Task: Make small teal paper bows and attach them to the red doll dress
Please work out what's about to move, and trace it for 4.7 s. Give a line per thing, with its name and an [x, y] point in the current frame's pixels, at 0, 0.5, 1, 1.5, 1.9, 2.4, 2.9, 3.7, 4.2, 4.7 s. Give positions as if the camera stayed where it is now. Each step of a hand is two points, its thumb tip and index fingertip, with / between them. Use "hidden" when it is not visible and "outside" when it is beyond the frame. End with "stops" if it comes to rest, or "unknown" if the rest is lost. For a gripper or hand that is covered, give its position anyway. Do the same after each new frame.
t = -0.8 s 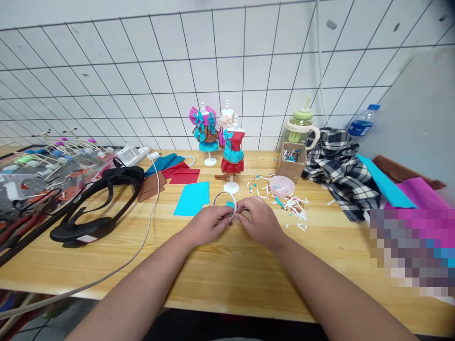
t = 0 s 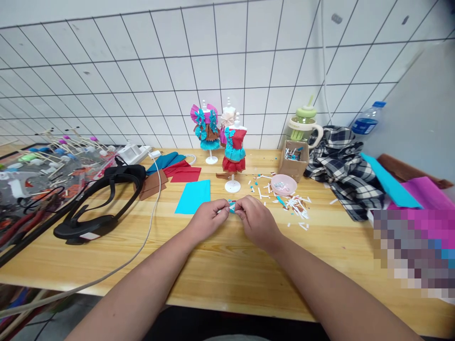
white tape ring: [221, 209] [188, 183] [194, 194] stops
black thread snips: hidden [241, 203] [240, 206] [244, 205] [248, 205] [248, 207] [244, 212] hidden hidden hidden
left hand: [229, 209]/[228, 217] [198, 187]/[199, 190] [222, 199]/[225, 200] [237, 213]/[236, 216] [234, 205]/[239, 205] [238, 212]/[242, 207] [234, 207]/[233, 209] stops
right hand: [238, 209]/[236, 213] [247, 203]/[245, 207] [243, 208]/[241, 210] [241, 211]/[240, 212] [245, 204]/[243, 202] [243, 206]/[240, 207] [238, 211]/[232, 208] stops

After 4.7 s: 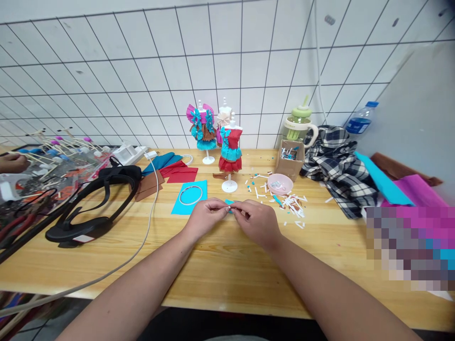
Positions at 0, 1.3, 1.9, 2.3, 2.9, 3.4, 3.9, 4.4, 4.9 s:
left hand: [230, 209]/[231, 212] [230, 212]/[229, 216] [231, 211]/[231, 214] [234, 212]/[234, 214] [234, 210]/[233, 212] [234, 212]/[234, 214] [235, 214]/[236, 216] [232, 213]/[234, 216] [243, 234]/[240, 228]
right hand: [234, 210]/[230, 208] [236, 213]/[234, 212] [235, 212]/[234, 212] [235, 210]/[235, 211] [261, 198]/[254, 184] [241, 208]/[238, 207] [248, 207]/[238, 195] [242, 212]/[238, 213] [252, 209]/[250, 211]

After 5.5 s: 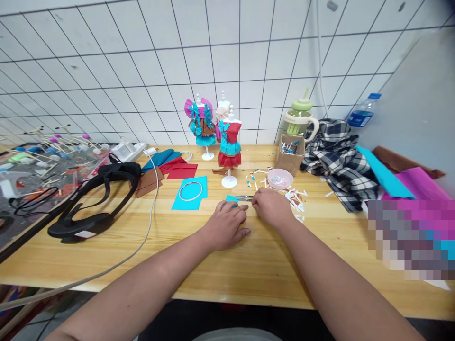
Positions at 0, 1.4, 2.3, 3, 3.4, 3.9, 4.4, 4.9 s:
small teal paper piece: [232, 200] [232, 204] [229, 211] [230, 209] stops
left hand: [250, 232]/[245, 224] [227, 212]/[228, 213] [228, 220]/[227, 217] [229, 217]/[230, 216] stops
right hand: [257, 203]/[255, 206] [270, 193]/[263, 189] [235, 216]/[233, 218] [239, 210]/[237, 210] [237, 215]/[235, 217] stops

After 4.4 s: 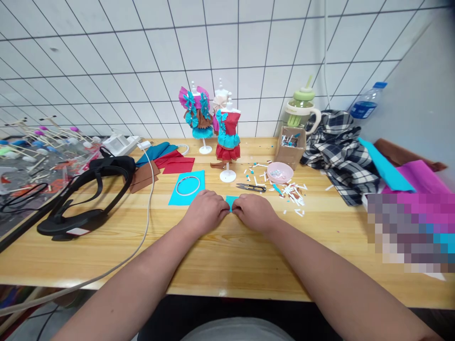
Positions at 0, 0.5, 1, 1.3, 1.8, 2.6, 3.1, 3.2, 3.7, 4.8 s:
right hand: [236, 208]/[236, 212] [235, 208]/[237, 211] [236, 208]/[237, 212] [236, 207]/[236, 210] [236, 207]/[236, 211] [236, 207]/[235, 210] [237, 206]/[236, 209] [237, 207]/[236, 210] [235, 208]/[235, 209] [263, 184]/[261, 185]

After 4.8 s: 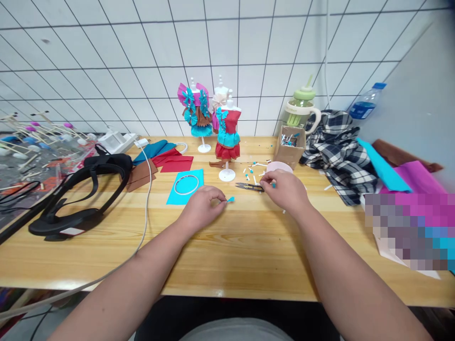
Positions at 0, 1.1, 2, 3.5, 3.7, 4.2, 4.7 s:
small teal paper piece: [230, 200] [229, 193] [230, 193] [237, 208] [235, 213] [237, 217] [235, 206]
left hand: [226, 202]/[226, 203] [226, 197]/[226, 200] [225, 198]/[227, 199] [225, 207]/[233, 207] [222, 210]/[234, 211] [231, 215]/[232, 217] [227, 207]/[226, 211]
right hand: [262, 183]/[260, 184] [230, 196]/[230, 200] [228, 197]/[230, 197] [234, 206]/[233, 205] [233, 210]/[232, 211] [239, 211]/[237, 214] [235, 203]/[235, 208]

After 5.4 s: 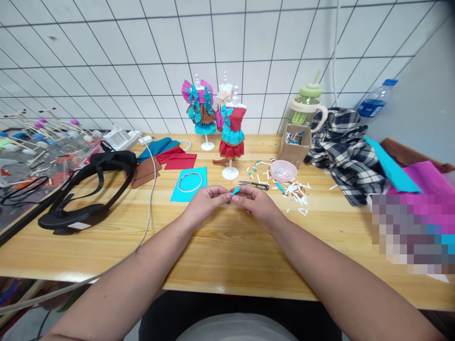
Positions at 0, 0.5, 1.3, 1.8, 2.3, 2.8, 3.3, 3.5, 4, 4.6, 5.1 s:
black thread snips: [255, 185] [255, 185] [255, 185] [255, 185] [255, 185] [255, 185] [250, 185] [248, 192] [237, 188] [233, 194] [234, 194]
small teal paper piece: [235, 191] [236, 192] [235, 191] [237, 193] [236, 197] [234, 201] [232, 195] [231, 194] [226, 188] [227, 190] [231, 193]
left hand: [234, 195]/[232, 198] [230, 197]/[230, 199] [229, 196]/[229, 198] [234, 199]/[232, 200] [233, 199]/[231, 201] [235, 202]/[235, 199] [232, 198]/[231, 199] [232, 196]/[231, 197] [229, 189]/[226, 190] [231, 191]/[227, 193] [231, 194]/[229, 196]
right hand: [232, 197]/[232, 193] [231, 198]/[232, 198] [232, 197]/[233, 199] [232, 200]/[236, 187] [233, 203]/[233, 190] [235, 201]/[233, 199] [256, 191]/[252, 185] [257, 196]/[255, 194] [239, 191]/[242, 205] [234, 197]/[238, 211] [234, 197]/[238, 207]

